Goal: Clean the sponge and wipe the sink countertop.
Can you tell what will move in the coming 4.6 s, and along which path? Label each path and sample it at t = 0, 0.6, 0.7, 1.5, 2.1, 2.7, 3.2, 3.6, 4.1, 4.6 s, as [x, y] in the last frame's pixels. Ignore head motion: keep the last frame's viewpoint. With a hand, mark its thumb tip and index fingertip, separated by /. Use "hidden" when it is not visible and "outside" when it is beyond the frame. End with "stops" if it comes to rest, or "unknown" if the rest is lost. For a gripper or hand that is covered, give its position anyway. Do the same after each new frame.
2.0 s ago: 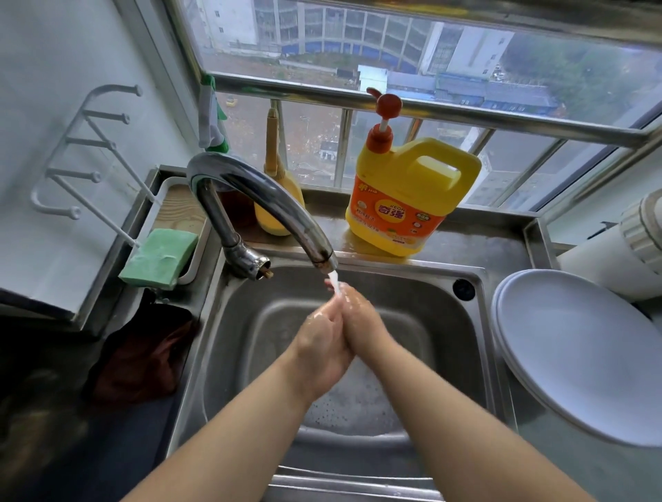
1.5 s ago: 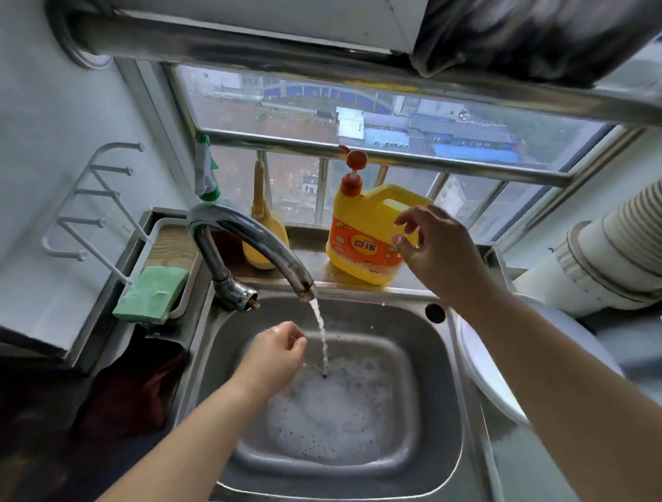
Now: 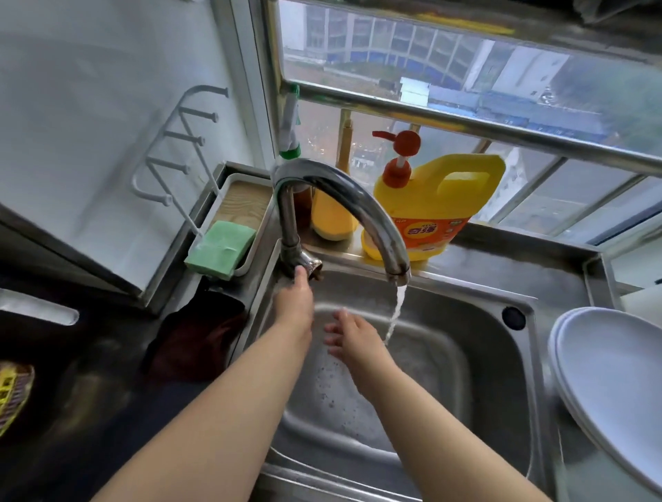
dark red cloth with black trim: [194, 340] [194, 340] [194, 340] [194, 340] [194, 340] [194, 340] [203, 325] [274, 356] [325, 419] [323, 431]
left hand: [300, 266]/[316, 286] [284, 312]/[290, 320] [282, 313]/[288, 322] [330, 309]/[335, 316] [306, 313]/[314, 319] [322, 369]/[329, 372] [209, 351]/[190, 328] [253, 346]/[274, 329] [314, 379]/[331, 384] [281, 377]/[284, 385]
right hand: [342, 311]/[327, 320] [312, 251]/[307, 282] [313, 251]/[306, 281] [437, 169]/[452, 144] [429, 143]/[449, 116] [390, 423]/[379, 367] [317, 398]/[306, 377] [277, 374]/[277, 318] [332, 400]/[321, 364] [339, 413]/[331, 413]

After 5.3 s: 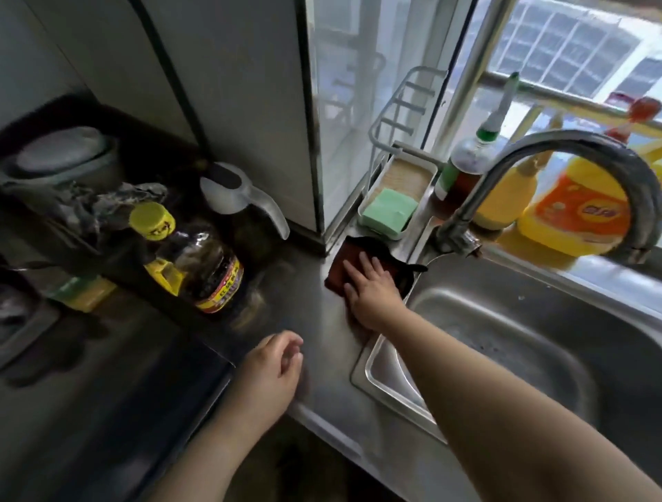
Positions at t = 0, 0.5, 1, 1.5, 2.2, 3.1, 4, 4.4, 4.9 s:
dark red cloth with black trim: [368, 271] [310, 333] [308, 375] outside outside outside outside outside outside
left hand: [299, 346]/[304, 333] [263, 352]/[271, 345] [253, 359]/[261, 357] [306, 382]/[314, 385] [463, 488]/[474, 495] outside outside outside outside
right hand: [345, 282]/[346, 257] [283, 355]/[282, 319] [278, 379]/[307, 337] outside/[473, 476] outside outside outside outside outside

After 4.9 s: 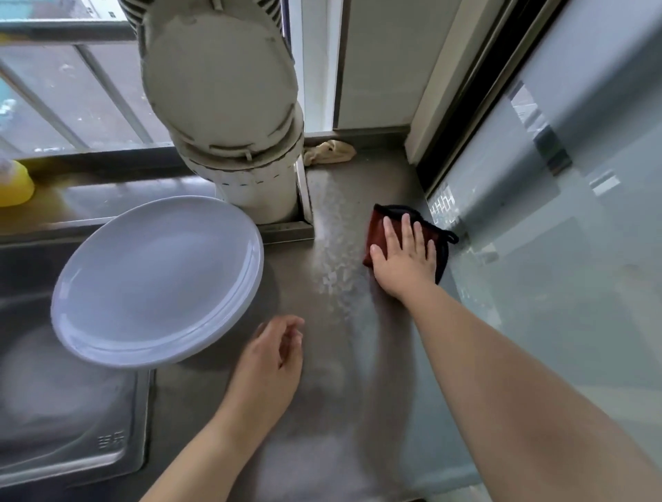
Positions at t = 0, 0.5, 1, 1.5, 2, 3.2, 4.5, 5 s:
dark red cloth with black trim: [408, 243] [411, 274] [405, 290] [407, 462] [165, 404] [171, 400] stops
stack of white plates: [157, 281] [157, 281] [157, 281] [157, 281] [157, 281] [234, 314] [370, 279] [291, 298]
left hand: [296, 336]/[307, 325] [304, 317]/[314, 308] [310, 341]/[318, 330] [262, 399]/[274, 395] [68, 423]/[72, 423] [133, 345]/[135, 341] [307, 303]/[298, 278] [227, 323]/[221, 303]
right hand: [374, 246]/[386, 218] [382, 286]/[386, 250] [376, 303]/[376, 264] [371, 455]/[405, 402] [146, 403]/[168, 353] [320, 352]/[321, 338] [478, 320]/[436, 318] [399, 305]/[403, 301]

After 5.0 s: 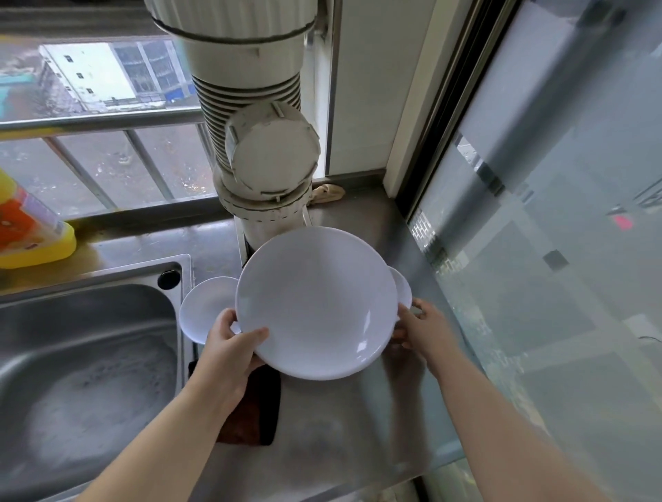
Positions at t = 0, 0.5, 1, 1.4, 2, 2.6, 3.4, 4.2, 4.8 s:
dark red cloth with black trim: [248, 409] [248, 409] [248, 409] [248, 409] [248, 409] [248, 409] [219, 399] [214, 308] [180, 242]
stack of white plates: [317, 302] [338, 313] [384, 300] [393, 297] stops
small white bowl: [399, 291] [457, 276] [432, 291] [392, 285] stops
small white bowl: [210, 308] [210, 308] [210, 308] [210, 308] [210, 308] [351, 274] [396, 280] stops
left hand: [265, 331]/[260, 314] [293, 339]/[287, 322] [351, 320]/[341, 309] [322, 311]/[313, 312] [209, 355]/[215, 357] [191, 355]/[197, 357] [178, 380]/[185, 377] [89, 388]/[98, 384] [75, 353]/[79, 349]
right hand: [397, 307]/[400, 305] [493, 296]/[484, 303] [452, 321]/[442, 327] [413, 301]/[405, 310] [247, 312]/[261, 307] [377, 290]/[382, 260] [241, 411]/[241, 379] [204, 318]/[220, 288] [166, 247]/[183, 228]

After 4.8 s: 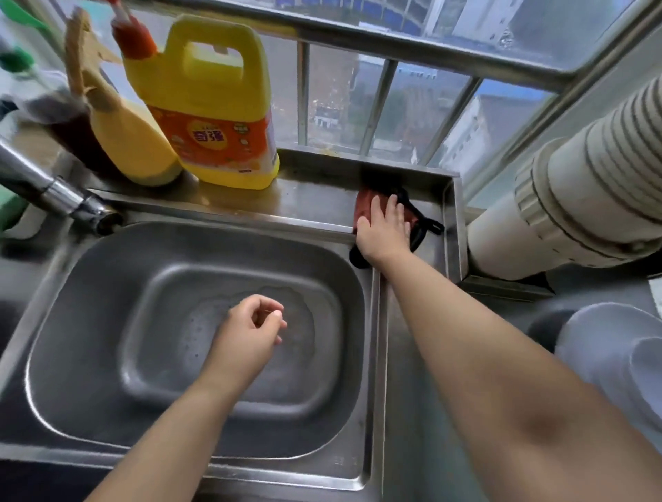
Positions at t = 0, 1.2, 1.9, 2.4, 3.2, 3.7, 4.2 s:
dark red cloth with black trim: [389, 219] [162, 207] [354, 299] [274, 454] outside [54, 275] [85, 301]
left hand: [274, 314]/[282, 313] [109, 336]/[110, 333] [155, 320]/[160, 322] [139, 351]/[146, 353] outside outside outside
right hand: [365, 216]/[380, 197] [172, 222]/[166, 193] [370, 339]/[349, 312] [267, 453]/[263, 425] [17, 428]/[8, 383] [49, 300]/[71, 259] [88, 313]/[109, 271]

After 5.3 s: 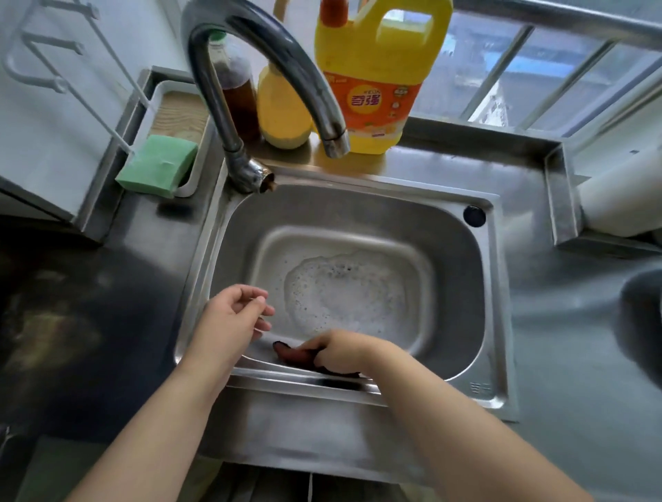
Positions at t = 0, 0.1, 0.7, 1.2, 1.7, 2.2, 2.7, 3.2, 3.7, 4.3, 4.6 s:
dark red cloth with black trim: [308, 358] [348, 364] [399, 368] [328, 361] [324, 242] [320, 247] [346, 228] [378, 234] [442, 259] [453, 306] [457, 313]
left hand: [257, 299]/[267, 296] [267, 299]/[278, 297] [295, 297]/[307, 294] [293, 287]/[303, 283] [247, 261]/[255, 257] [325, 238]/[328, 243] [349, 221]/[341, 216] [380, 220]/[371, 218] [449, 249]/[443, 242] [455, 304]/[455, 287] [456, 315]/[461, 299]
right hand: [309, 359]/[294, 363] [330, 359]/[336, 371] [390, 369]/[386, 380] [337, 361]/[314, 356] [320, 248]/[329, 231] [325, 246]/[326, 228] [385, 282]/[376, 274] [463, 263]/[460, 256] [493, 254]/[480, 258] stops

